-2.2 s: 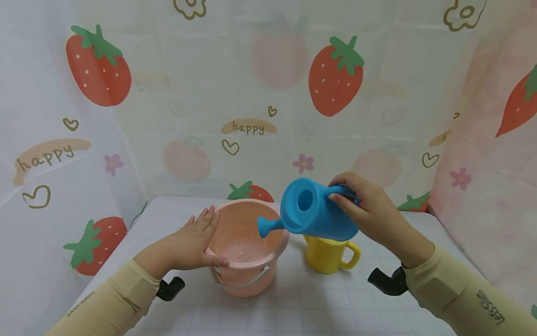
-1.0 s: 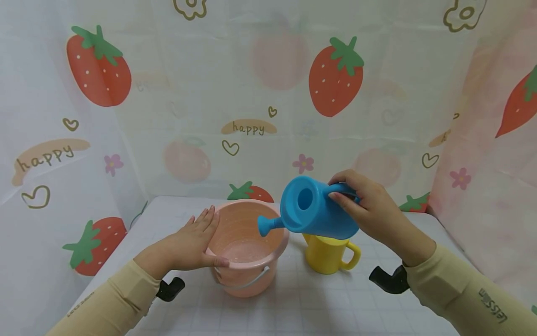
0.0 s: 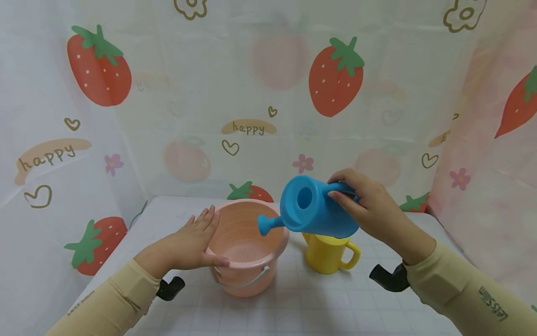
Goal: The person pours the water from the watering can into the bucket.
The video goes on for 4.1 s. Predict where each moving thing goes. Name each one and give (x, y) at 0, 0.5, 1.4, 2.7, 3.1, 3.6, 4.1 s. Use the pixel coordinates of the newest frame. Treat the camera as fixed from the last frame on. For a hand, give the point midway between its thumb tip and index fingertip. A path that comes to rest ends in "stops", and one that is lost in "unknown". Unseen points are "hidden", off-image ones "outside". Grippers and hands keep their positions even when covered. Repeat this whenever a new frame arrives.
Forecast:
blue watering can: (318, 207) (318, 208) (318, 210) (315, 212) (315, 212) (312, 213) (305, 213)

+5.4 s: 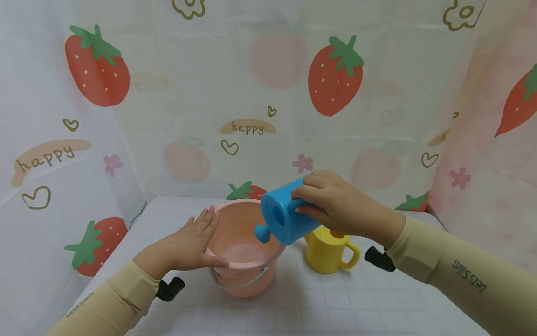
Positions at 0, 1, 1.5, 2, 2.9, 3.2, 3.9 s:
blue watering can: (294, 212) (296, 204) (303, 199) (313, 199) (323, 206) (325, 203) (338, 205)
right hand: (291, 207) (294, 202) (301, 190) (314, 184) (338, 184) (345, 184) (361, 188)

